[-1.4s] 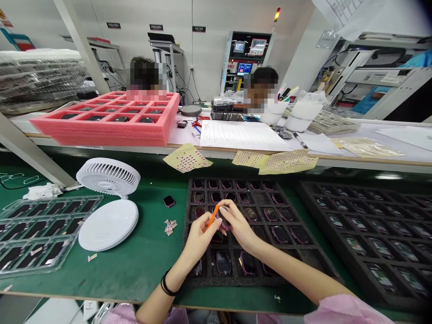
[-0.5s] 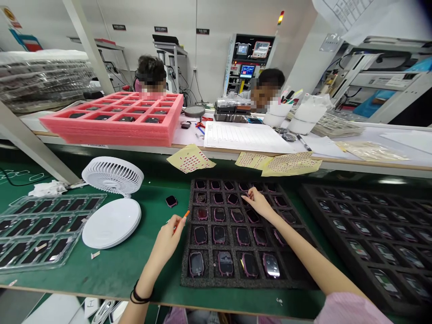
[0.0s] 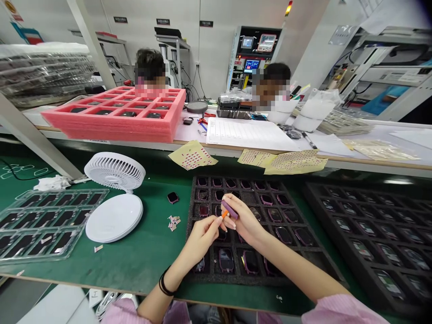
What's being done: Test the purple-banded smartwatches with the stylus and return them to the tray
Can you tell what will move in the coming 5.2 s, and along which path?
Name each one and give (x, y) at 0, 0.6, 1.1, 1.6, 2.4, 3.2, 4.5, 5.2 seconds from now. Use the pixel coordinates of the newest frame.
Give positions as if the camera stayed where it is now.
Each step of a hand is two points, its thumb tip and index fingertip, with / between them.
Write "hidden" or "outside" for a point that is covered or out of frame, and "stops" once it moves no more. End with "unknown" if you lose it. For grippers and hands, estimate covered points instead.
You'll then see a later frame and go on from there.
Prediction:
orange stylus: (223, 215) (222, 216) (223, 217) (199, 212) (167, 217) (212, 215) (212, 212) (178, 211)
purple smartwatch: (229, 210) (228, 210) (229, 214) (228, 211) (250, 198) stops
purple smartwatch: (234, 195) (234, 195) (234, 195) (234, 195) (234, 195) (230, 202) (224, 214) hidden
left hand: (223, 218)/(225, 232) (222, 218)/(223, 233) (223, 219)/(224, 234) (208, 211)/(204, 223) (172, 216)/(171, 222) (211, 218)/(215, 227) (220, 213)/(217, 226) (180, 215)/(179, 224)
right hand: (223, 198)/(224, 203) (223, 199)/(224, 204) (223, 201)/(226, 212) (229, 199)/(226, 200) (257, 191)/(264, 199) (228, 196)/(224, 195) (218, 205)/(217, 206) (220, 194)/(223, 195)

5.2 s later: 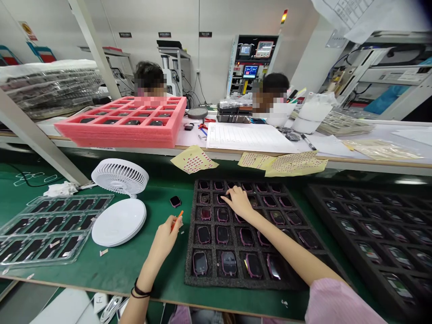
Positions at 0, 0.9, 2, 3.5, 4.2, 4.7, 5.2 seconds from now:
orange stylus: (180, 215) (211, 212) hidden (194, 212) (194, 214) (199, 214) (205, 215)
purple smartwatch: (221, 198) (216, 208) (222, 198) (206, 202) (219, 199) stops
purple smartwatch: (205, 198) (205, 198) (205, 198) hidden hidden (206, 210) (209, 211)
left hand: (183, 219)/(181, 228) (210, 215)/(212, 229) unknown
right hand: (222, 197)/(225, 198) (210, 197)/(214, 202) (219, 190)/(222, 192) (200, 202)/(203, 203) (195, 215)/(200, 212) (201, 201)/(201, 206) (203, 199)/(205, 206)

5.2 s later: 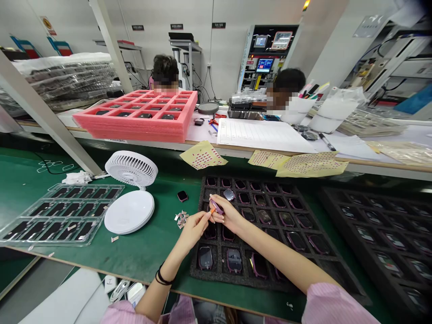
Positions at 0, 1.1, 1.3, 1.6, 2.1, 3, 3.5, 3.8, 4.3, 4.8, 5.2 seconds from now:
orange stylus: (212, 211) (207, 207) (201, 205) (181, 207) (182, 213) (177, 217) (198, 210) (207, 212) (210, 213) (201, 208) (179, 212)
purple smartwatch: (217, 207) (216, 208) (211, 210) (214, 190) (211, 193) stops
left hand: (212, 212)/(212, 223) (208, 208)/(208, 220) (209, 206)/(204, 216) (191, 208)/(185, 218) (190, 212)/(186, 223) (183, 217)/(176, 228) (197, 213)/(200, 219) (208, 213)/(209, 224) (211, 215)/(212, 227) (207, 209)/(204, 221) (189, 212)/(183, 224)
right hand: (211, 195)/(213, 202) (209, 194)/(212, 205) (204, 197)/(208, 203) (210, 183)/(212, 188) (221, 192)/(219, 186) (211, 210)/(213, 209) (202, 205)/(203, 203) (207, 199)/(209, 204) (209, 200)/(211, 207) (207, 203)/(208, 205) (209, 203)/(211, 200)

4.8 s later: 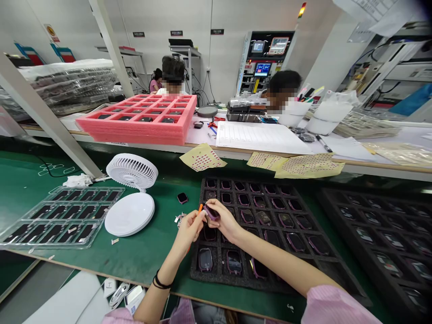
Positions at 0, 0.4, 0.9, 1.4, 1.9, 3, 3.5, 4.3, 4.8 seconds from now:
orange stylus: (200, 209) (180, 213) (176, 217) (218, 218) (222, 219) (211, 209) (183, 216) (206, 219) (220, 217)
purple smartwatch: (247, 216) (247, 216) (247, 216) (247, 216) (247, 216) (247, 216) (247, 216) (247, 216) (243, 207)
left hand: (206, 210)/(204, 222) (189, 213)/(183, 225) (182, 216)/(180, 224) (219, 220)/(222, 233) (223, 221)/(223, 236) (217, 213)/(215, 224) (187, 216)/(183, 225) (210, 219)/(209, 220) (219, 222)/(220, 226)
right hand: (207, 204)/(208, 207) (209, 204)/(211, 202) (228, 208)/(231, 211) (222, 204)/(223, 209) (221, 204)/(225, 215) (223, 205)/(223, 205) (224, 206)/(223, 205) (242, 211)/(249, 212) (237, 211)/(236, 204)

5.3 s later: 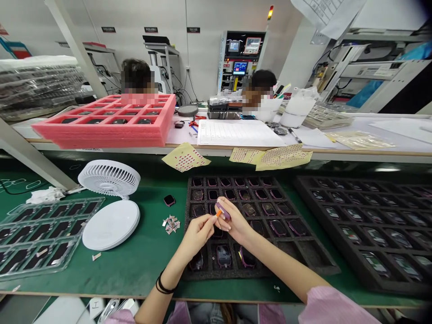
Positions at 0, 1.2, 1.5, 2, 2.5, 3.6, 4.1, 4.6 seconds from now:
orange stylus: (219, 213) (169, 220) (186, 212) (228, 217) (226, 218) (205, 217) (165, 221) (178, 212)
purple smartwatch: (223, 212) (234, 206) (232, 210) stops
purple smartwatch: (249, 210) (249, 210) (249, 210) (234, 214) (233, 215) (239, 210) (251, 209) (251, 209)
left hand: (218, 216)/(219, 229) (174, 219)/(172, 226) (185, 215)/(185, 222) (225, 220)/(228, 230) (225, 220)/(226, 234) (209, 214)/(204, 227) (170, 217)/(169, 225) (178, 218)/(183, 211)
right hand: (218, 200)/(219, 206) (235, 204)/(234, 204) (244, 205)/(250, 207) (230, 204)/(230, 207) (228, 203)/(229, 211) (238, 202)/(238, 202) (264, 202)/(268, 204) (261, 202)/(264, 205)

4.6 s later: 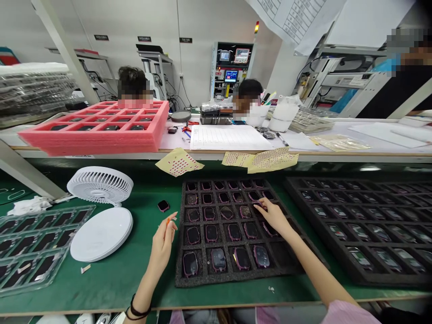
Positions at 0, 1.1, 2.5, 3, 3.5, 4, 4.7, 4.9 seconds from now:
orange stylus: (172, 218) (222, 226) (158, 226) (211, 228) (225, 228) (223, 228) (211, 230) (187, 225)
purple smartwatch: (260, 208) (227, 221) (260, 211) stops
purple smartwatch: (275, 209) (275, 209) (275, 208) (254, 213) (229, 223) (228, 223) (222, 235) (238, 215)
left hand: (171, 224)/(177, 216) (222, 228)/(225, 243) (163, 225)/(159, 237) (207, 231)/(213, 239) (221, 232)/(223, 247) (220, 231)/(224, 247) (222, 229)/(218, 238) (196, 225)/(191, 237)
right hand: (253, 205)/(257, 207) (223, 210)/(223, 218) (269, 202)/(273, 207) (256, 206)/(255, 202) (225, 211)/(228, 218) (224, 212)/(227, 217) (216, 220)/(217, 221) (239, 208)/(239, 208)

